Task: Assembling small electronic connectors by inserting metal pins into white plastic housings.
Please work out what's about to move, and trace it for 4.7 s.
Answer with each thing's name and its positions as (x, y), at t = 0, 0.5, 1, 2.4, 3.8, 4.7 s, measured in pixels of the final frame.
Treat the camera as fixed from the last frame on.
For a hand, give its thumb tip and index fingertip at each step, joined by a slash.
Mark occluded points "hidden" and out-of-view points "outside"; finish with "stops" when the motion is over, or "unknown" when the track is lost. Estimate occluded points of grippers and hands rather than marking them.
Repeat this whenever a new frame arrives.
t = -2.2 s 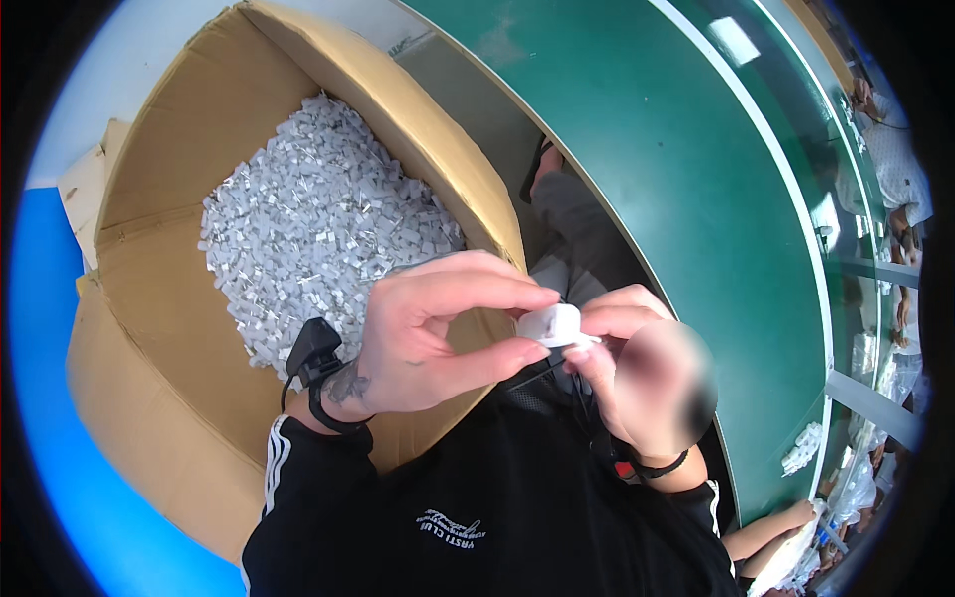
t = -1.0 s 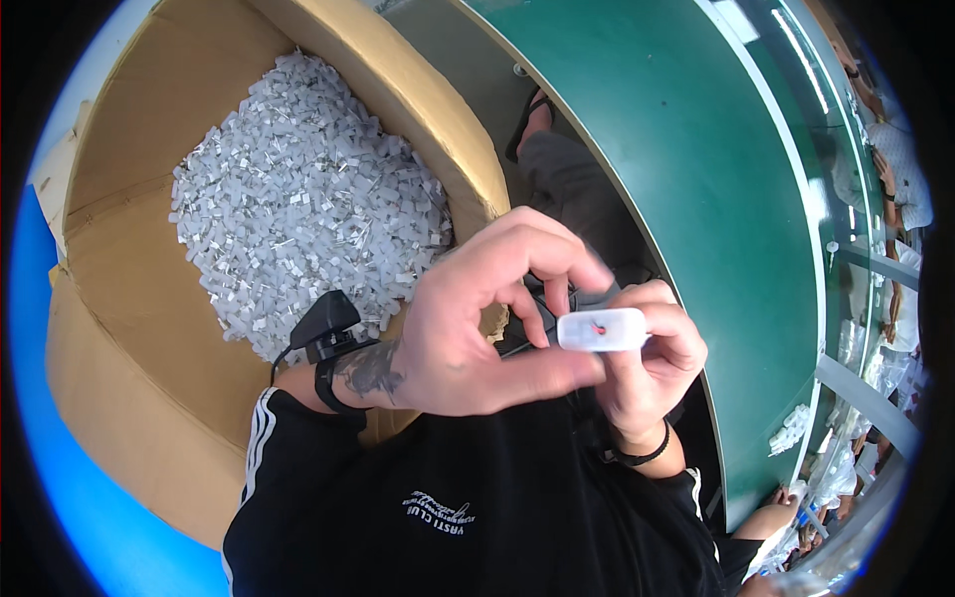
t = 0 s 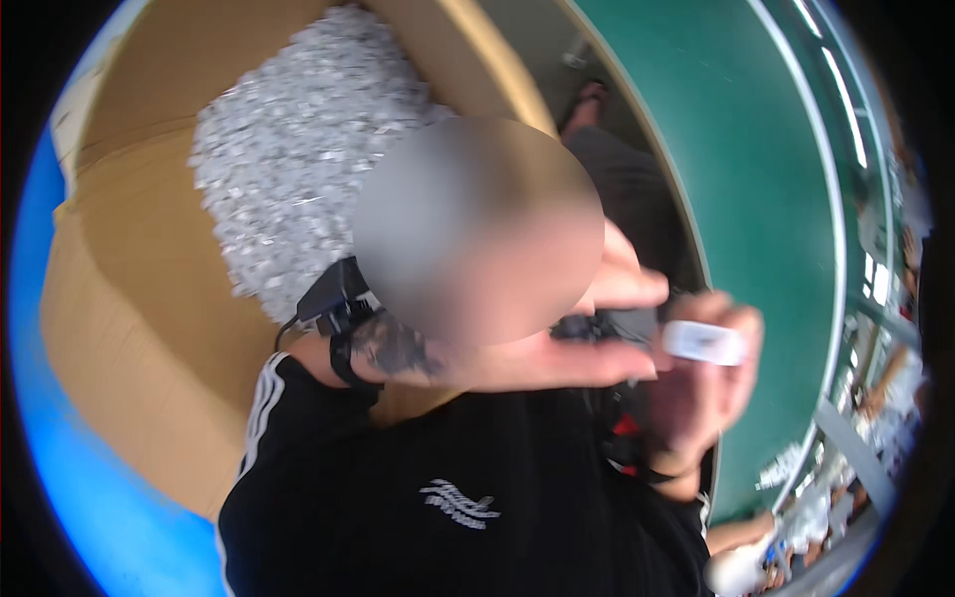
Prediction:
white plastic connector with metal pin: hidden hidden hidden (618, 325) (660, 362) (665, 356)
left hand: (607, 317)/(627, 264) (391, 191)/(395, 180) (409, 191)/(404, 177) (575, 328)/(612, 292) (647, 375)/(671, 335) (644, 376)/(671, 322)
right hand: (720, 345)/(723, 333) (860, 269)/(855, 262) (828, 343)/(848, 312) (613, 331)/(631, 314) (656, 363)/(659, 340) (656, 368)/(662, 348)

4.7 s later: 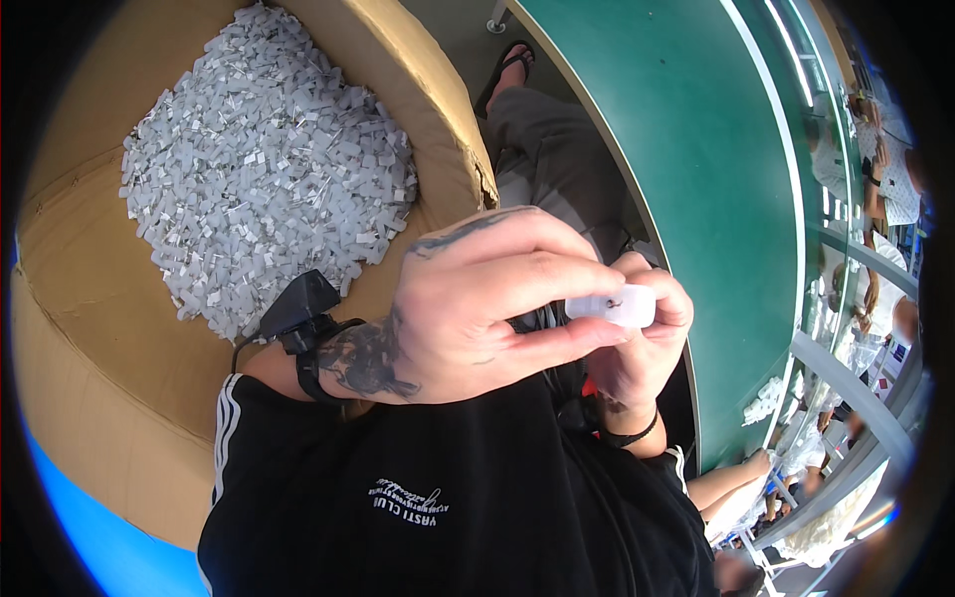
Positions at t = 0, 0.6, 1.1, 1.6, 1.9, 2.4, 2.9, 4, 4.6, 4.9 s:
white plastic connector with metal pin: (613, 306) (799, 148) hidden hidden hidden hidden hidden hidden hidden hidden
white plastic connector with metal pin: hidden hidden hidden hidden hidden hidden hidden (399, 197) (475, 254) (499, 258)
left hand: (593, 330)/(611, 267) (293, 127)/(293, 127) (329, 160)/(332, 145) (337, 168)/(332, 156) (337, 174)/(331, 161) (347, 171)/(339, 168) (348, 176)/(344, 172) (364, 238)/(356, 150) (454, 238)/(486, 212) (476, 242)/(505, 223)
right hand: (605, 321)/(609, 298) (804, 171)/(795, 161) (820, 245)/(831, 229) (780, 289)/(795, 265) (771, 292)/(786, 269) (764, 297)/(777, 273) (758, 299)/(772, 275) (393, 241)/(404, 185) (516, 257)/(514, 221) (535, 276)/(553, 208)

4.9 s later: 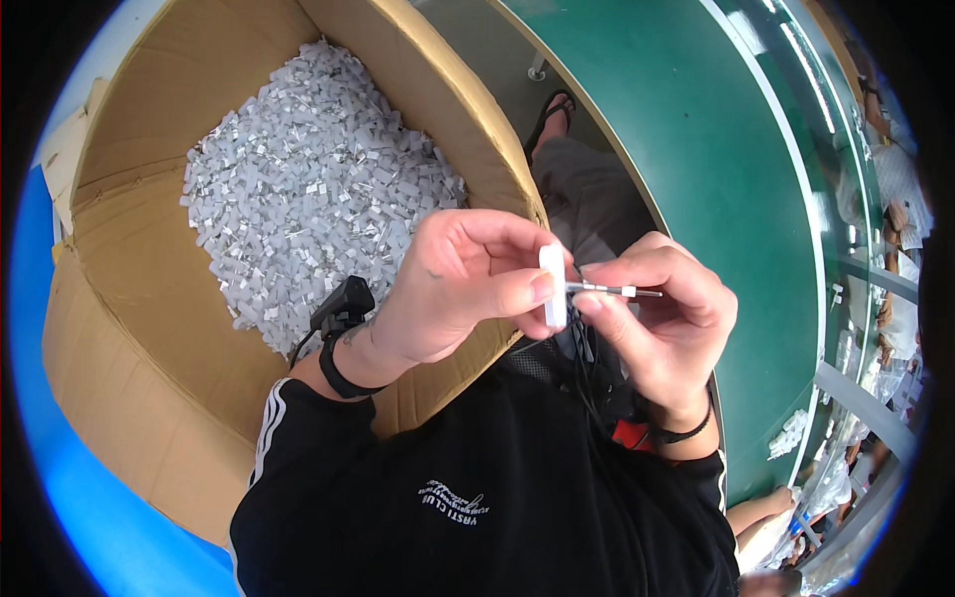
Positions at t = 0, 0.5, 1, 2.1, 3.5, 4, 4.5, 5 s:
white plastic connector with metal pin: (557, 287) (648, 322) (662, 323) (664, 328) hidden hidden hidden hidden
white plastic connector with metal pin: hidden hidden hidden hidden hidden (408, 204) (484, 240) (631, 322)
left hand: (540, 272)/(562, 259) (612, 324)/(618, 260) (635, 336)/(651, 286) (643, 349)/(663, 295) (415, 219)/(400, 210) (408, 206)/(413, 194) (564, 341)/(582, 278) (625, 354)/(644, 285)
right hand: (584, 303)/(599, 248) (664, 326)/(675, 307) (681, 322)/(666, 310) (662, 346)/(659, 325) (846, 242)/(851, 222) (625, 336)/(648, 267) (591, 317)/(598, 298) (633, 328)/(630, 307)

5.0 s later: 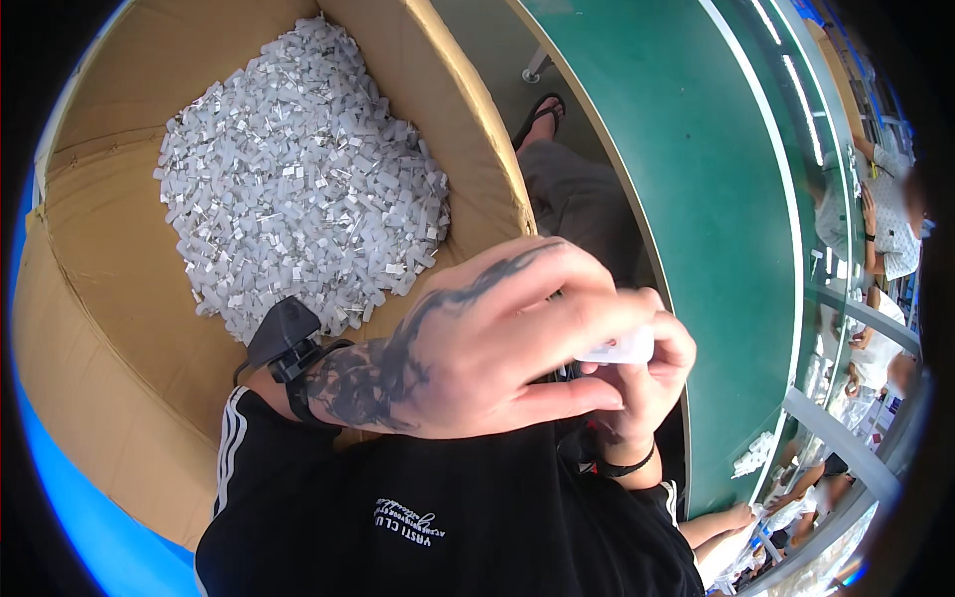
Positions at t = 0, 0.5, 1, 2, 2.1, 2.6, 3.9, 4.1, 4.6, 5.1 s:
white plastic connector with metal pin: (621, 346) (631, 328) (638, 369) (625, 385) (633, 381) (715, 343) hidden hidden hidden hidden
white plastic connector with metal pin: hidden hidden hidden hidden hidden hidden (390, 203) (471, 294) (527, 309) (600, 352)
left hand: (613, 379)/(644, 313) (608, 378)/(647, 312) (599, 382)/(668, 306) (600, 384)/(636, 357) (599, 384)/(634, 356) (484, 215)/(491, 196) (383, 207)/(389, 168) (456, 318)/(478, 262) (523, 344)/(531, 284) (573, 368)/(600, 315)
right hand: (619, 351)/(617, 328) (625, 351)/(628, 328) (628, 368)/(635, 351) (619, 384)/(616, 367) (618, 385)/(617, 367) (726, 344)/(720, 331) (507, 326)/(525, 245) (517, 312)/(520, 283) (564, 328)/(579, 317) (595, 353)/(615, 340)

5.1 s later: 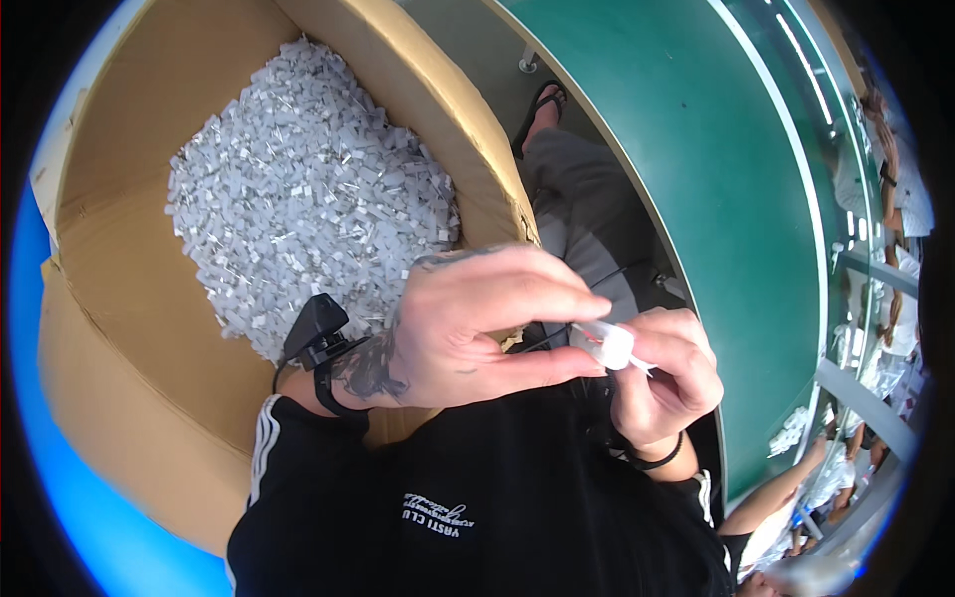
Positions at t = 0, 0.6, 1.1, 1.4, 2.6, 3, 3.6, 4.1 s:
white plastic connector with metal pin: (606, 343) (634, 344) (650, 371) (636, 367) (620, 358) (837, 179) hidden hidden
left hand: (579, 362)/(599, 306) (600, 367)/(610, 317) (613, 375)/(638, 339) (614, 381)/(628, 328) (595, 381)/(611, 329) (183, 581)/(197, 587) (392, 202)/(383, 189) (359, 189)/(360, 182)
right hand: (603, 344)/(621, 330) (622, 359)/(638, 336) (637, 363)/(637, 350) (638, 366)/(637, 355) (618, 365)/(626, 353) (844, 190)/(837, 186) (856, 328)/(861, 297) (703, 334)/(713, 289)

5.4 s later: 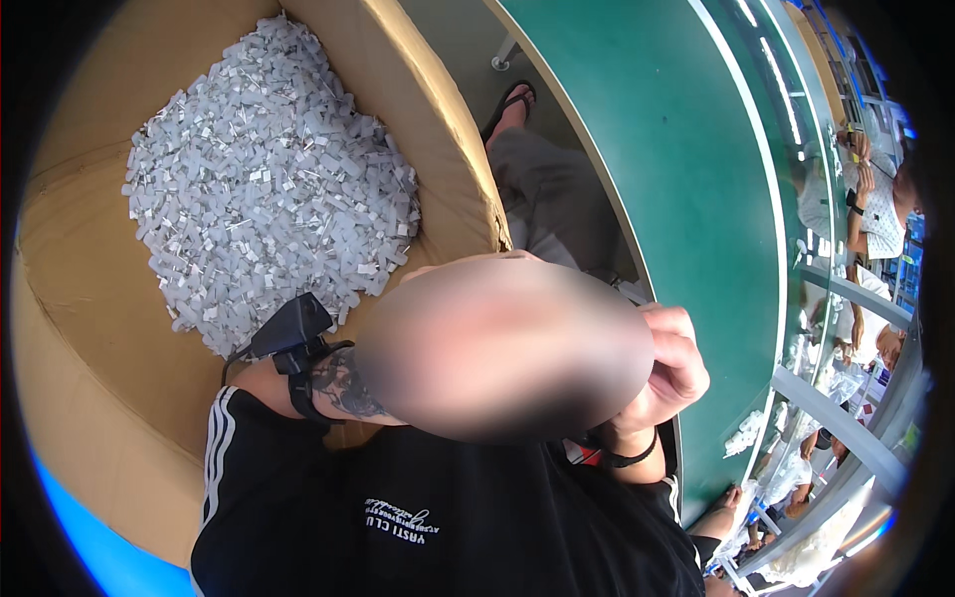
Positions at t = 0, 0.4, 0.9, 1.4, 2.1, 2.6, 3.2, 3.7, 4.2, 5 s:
white plastic connector with metal pin: hidden hidden hidden hidden hidden hidden (397, 205) (459, 270) (463, 301) (578, 367)
left hand: (567, 350)/(588, 325) (580, 373)/(596, 345) (596, 392)/(623, 348) (588, 361)/(611, 323) (343, 173)/(333, 156) (333, 138)/(330, 127) (403, 229)/(385, 195) (441, 282)/(454, 218) (449, 321)/(459, 261) (531, 363)/(558, 337)
right hand: (618, 345)/(624, 335) (611, 362)/(606, 350) (615, 374)/(615, 360) (607, 359)/(610, 345) (799, 235)/(811, 231) (783, 315)/(797, 296) (454, 255)/(464, 224) (523, 298)/(534, 275) (536, 340)/(539, 311) (579, 357)/(563, 337)

